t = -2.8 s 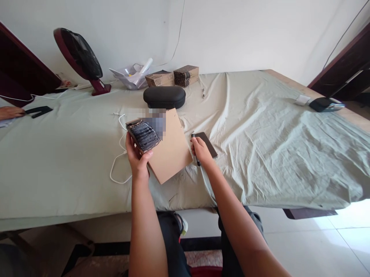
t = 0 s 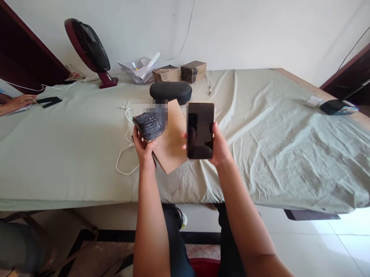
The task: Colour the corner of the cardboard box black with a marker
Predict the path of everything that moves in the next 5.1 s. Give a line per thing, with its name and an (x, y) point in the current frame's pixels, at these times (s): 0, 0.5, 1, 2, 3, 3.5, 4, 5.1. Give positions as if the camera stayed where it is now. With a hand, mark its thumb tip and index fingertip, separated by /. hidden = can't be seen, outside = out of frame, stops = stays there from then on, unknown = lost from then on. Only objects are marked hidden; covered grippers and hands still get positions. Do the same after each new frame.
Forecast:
cardboard box with blackened corner: (165, 137) (154, 131) (160, 122) (187, 132) (192, 124) (194, 120) (195, 115) (195, 126)
black smartphone: (200, 131) (209, 147) (210, 143) (215, 150) stops
left hand: (154, 141)/(136, 124) (145, 140)/(124, 131) (158, 138)/(129, 132) unknown
right hand: (210, 119)/(189, 127) (210, 145)/(212, 144) (205, 139)/(206, 136) (219, 130)/(215, 125) (220, 131)/(219, 125) (227, 127)/(223, 123) (221, 129)/(221, 125) (228, 125)/(217, 123)

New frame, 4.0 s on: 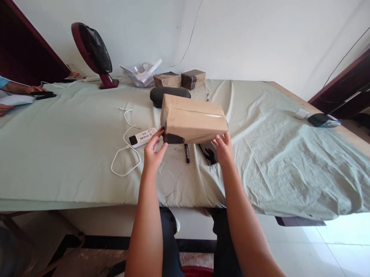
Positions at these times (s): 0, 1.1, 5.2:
cardboard box with blackened corner: (193, 120) (192, 131) (168, 145)
black marker: (187, 152) (187, 152) (199, 151)
left hand: (167, 143)/(163, 132) (167, 143)/(164, 131) (152, 144)/(149, 138)
right hand: (217, 134)/(217, 131) (223, 132)/(213, 129) (198, 136)/(201, 145)

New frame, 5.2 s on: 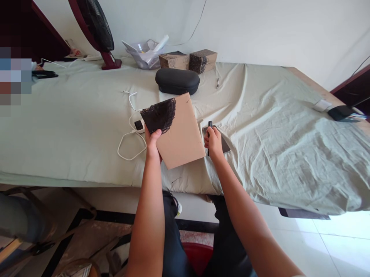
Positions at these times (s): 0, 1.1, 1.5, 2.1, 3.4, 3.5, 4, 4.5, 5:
black marker cap: (210, 125) (216, 134) (216, 134) (213, 133) (210, 122) (210, 122) (212, 122) (214, 129) (215, 132)
left hand: (159, 129)/(156, 123) (166, 129)/(159, 116) (167, 130)/(160, 114) stops
right hand: (207, 124)/(209, 133) (220, 120)/(215, 135) (218, 122)/(214, 136) (214, 122)/(211, 136) (206, 124)/(206, 130) (206, 124)/(206, 130) (207, 123)/(210, 130) (217, 118)/(212, 133) (217, 123)/(213, 135)

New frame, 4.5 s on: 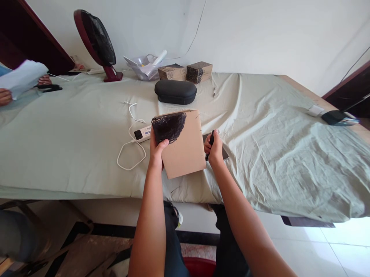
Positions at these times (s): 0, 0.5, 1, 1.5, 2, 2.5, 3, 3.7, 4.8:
cardboard box with blackened corner: (180, 142) (180, 142) (180, 142) (179, 141) (179, 142) (180, 140) (180, 138) stops
black marker: (210, 145) (210, 146) (205, 144) (205, 145) (223, 161) (215, 139) (199, 149) (191, 155) (191, 157)
black marker cap: (212, 137) (213, 140) (205, 134) (204, 144) hidden hidden hidden hidden hidden
left hand: (167, 139)/(159, 123) (168, 140)/(159, 122) (168, 139)/(159, 122) (168, 139)/(158, 121) (167, 138)/(157, 122) (157, 136)/(158, 121) unknown
right hand: (214, 127)/(210, 141) (214, 131)/(211, 143) (204, 133)/(202, 141) (198, 146)/(199, 143) (210, 154)/(209, 137) (213, 134)/(211, 124) (179, 142)/(182, 140) (174, 149)/(179, 148) (179, 147)/(181, 148)

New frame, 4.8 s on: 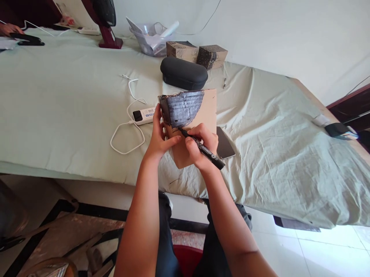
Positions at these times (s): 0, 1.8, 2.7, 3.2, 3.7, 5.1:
cardboard box with blackened corner: (188, 123) (181, 103) (176, 107) (169, 111) (162, 107) (161, 111)
black marker: (202, 149) (188, 156) (222, 136) (216, 143) (218, 154) (205, 147)
left hand: (182, 138)/(161, 103) (185, 124)/(166, 102) (195, 139)/(161, 102) (173, 135)/(139, 99) (162, 133)/(137, 97) (155, 127)/(131, 102)
right hand: (189, 136)/(192, 138) (181, 141)/(184, 146) (215, 129)/(218, 126) (210, 136)/(211, 132) (214, 152)/(212, 149) (201, 145)/(201, 142)

